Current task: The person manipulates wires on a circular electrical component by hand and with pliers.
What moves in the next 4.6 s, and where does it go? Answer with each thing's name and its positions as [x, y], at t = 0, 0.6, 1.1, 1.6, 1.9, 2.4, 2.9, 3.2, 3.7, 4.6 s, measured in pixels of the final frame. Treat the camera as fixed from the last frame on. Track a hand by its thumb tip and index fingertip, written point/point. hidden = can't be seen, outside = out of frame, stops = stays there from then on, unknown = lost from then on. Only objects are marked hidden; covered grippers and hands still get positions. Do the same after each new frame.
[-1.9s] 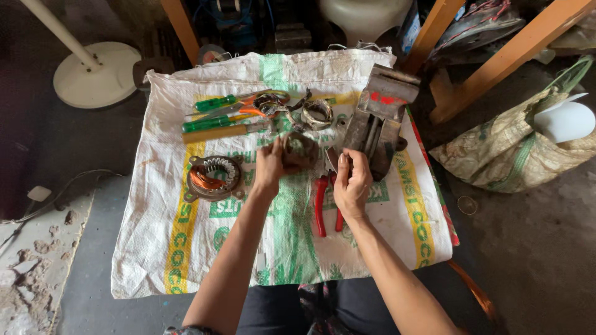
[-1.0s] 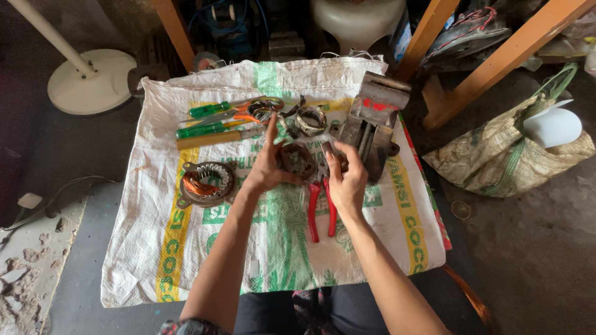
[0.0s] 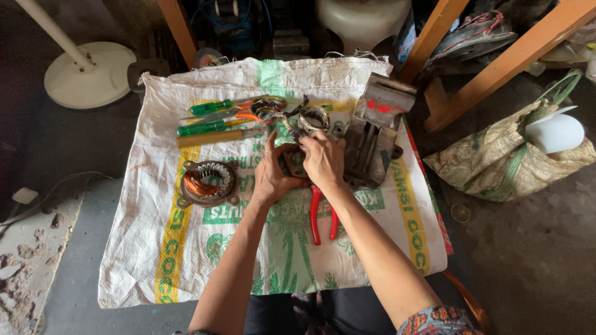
flat metal blade: [303, 136] [311, 141] [313, 148] [308, 141] [310, 133] [300, 137] [298, 142] [307, 150] [305, 148] [303, 144]
left hand: [305, 182]/[272, 131] [304, 181]/[267, 129] [304, 180]/[269, 130] [305, 181]/[272, 131] [309, 182]/[265, 128] [302, 165]/[258, 124] [297, 163]/[263, 125] [302, 171]/[260, 125] stops
right hand: [310, 147]/[303, 141] [314, 155]/[306, 152] [316, 166]/[309, 159] [312, 157]/[305, 150] [316, 137]/[311, 132] [300, 161]/[292, 151] [300, 162]/[291, 155] [305, 176]/[302, 176] [304, 171]/[303, 175] [300, 171]/[296, 169]

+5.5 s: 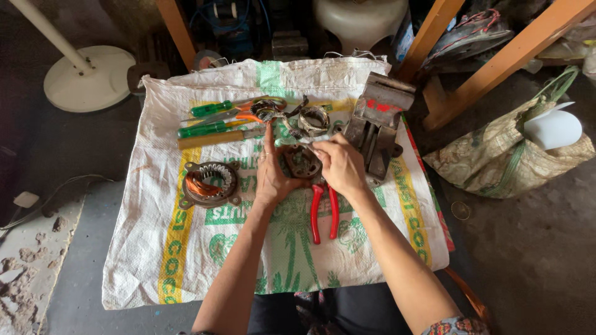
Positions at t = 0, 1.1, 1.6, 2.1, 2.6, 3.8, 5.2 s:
brown metal stator core frame: [301, 161] [312, 156] [285, 144] [266, 133] [257, 133] stops
flat metal blade: [316, 141] [330, 155] [323, 139] [318, 140] hidden [321, 125] [321, 125]
red-handled pliers: [324, 195] [324, 195] [324, 195] [324, 195] [324, 195] [320, 187] [322, 183]
round wire coil with white wrapping: [314, 120] [314, 120] [314, 120] [314, 120] [314, 120] [298, 158] [297, 151]
left hand: [311, 183]/[265, 124] [304, 158]/[327, 114] [302, 156]/[244, 109] [282, 144]/[241, 111] [273, 142]/[246, 113] [298, 165]/[293, 145] [296, 167]/[292, 145]
right hand: [321, 151]/[316, 147] [336, 162]/[338, 152] [331, 148]/[333, 141] [323, 147]/[322, 136] [344, 119]/[340, 108] [304, 214]/[322, 177] [326, 221]/[329, 194]

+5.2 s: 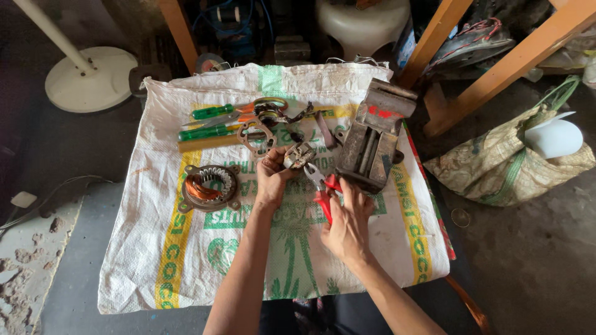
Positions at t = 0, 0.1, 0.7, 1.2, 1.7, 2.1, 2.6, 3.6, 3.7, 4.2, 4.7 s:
left hand: [298, 171]/[294, 149] [296, 172]/[294, 150] [299, 173]/[288, 162] [295, 175]/[291, 160] [295, 178]/[292, 162] [295, 176]/[293, 162] [294, 173]/[292, 155] [293, 170]/[292, 156] [293, 172]/[291, 156] [294, 172]/[291, 157] [293, 175]/[288, 163]
right hand: [328, 227]/[331, 199] [325, 228]/[332, 196] [337, 226]/[340, 182] [352, 208]/[342, 186] [347, 220]/[344, 192] [350, 204]/[344, 186] [342, 211]/[344, 200] [344, 219]/[345, 192] [344, 219]/[345, 193] [343, 218]/[342, 197] [349, 219]/[344, 199]

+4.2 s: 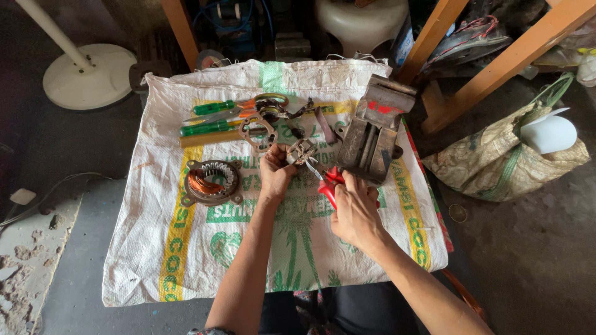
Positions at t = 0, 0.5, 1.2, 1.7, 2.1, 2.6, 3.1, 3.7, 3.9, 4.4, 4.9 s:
right hand: [345, 213]/[344, 193] [351, 213]/[346, 193] [348, 211]/[344, 195] [340, 207]/[332, 203] [336, 213]/[333, 185] [336, 208]/[338, 192] [340, 209]/[341, 190] [348, 207]/[341, 202] [346, 208]/[341, 200] [344, 208]/[341, 200] [334, 207]/[324, 198]

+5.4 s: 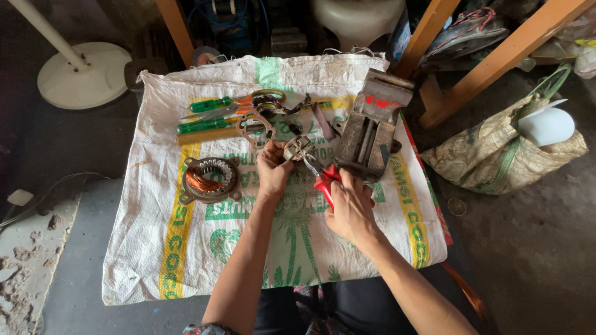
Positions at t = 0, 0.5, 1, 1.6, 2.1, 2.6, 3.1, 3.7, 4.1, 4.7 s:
left hand: [291, 162]/[288, 149] [291, 156]/[290, 147] [288, 148]/[289, 146] [290, 152]/[287, 150] [289, 153]/[289, 149] [290, 153]/[289, 152] [288, 151]/[289, 149] stops
right hand: [333, 211]/[338, 187] [331, 208]/[337, 187] [334, 207]/[339, 188] [340, 207]/[341, 183] [349, 197]/[346, 176] [343, 197]/[343, 191] [338, 203]/[333, 204] [335, 205]/[330, 196] [344, 200]/[347, 179] [342, 203]/[345, 180]

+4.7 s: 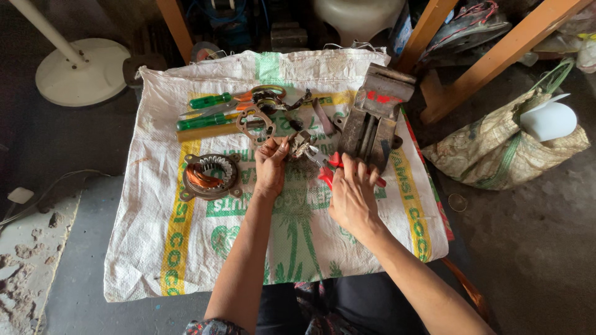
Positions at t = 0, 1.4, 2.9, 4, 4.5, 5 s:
red-handled pliers: [331, 167] [331, 164] [330, 174] [325, 155] stops
round wire coil with white wrapping: [298, 144] [296, 151] [295, 144] [296, 152] [294, 158] [295, 159]
left hand: [287, 143]/[289, 140] [288, 148]/[288, 147] [276, 141]/[279, 134] [273, 134]/[288, 139] stops
right hand: [343, 197]/[346, 174] [351, 187]/[347, 185] [334, 204]/[321, 193] [340, 179]/[336, 153] [341, 176]/[334, 153] [339, 171]/[336, 152]

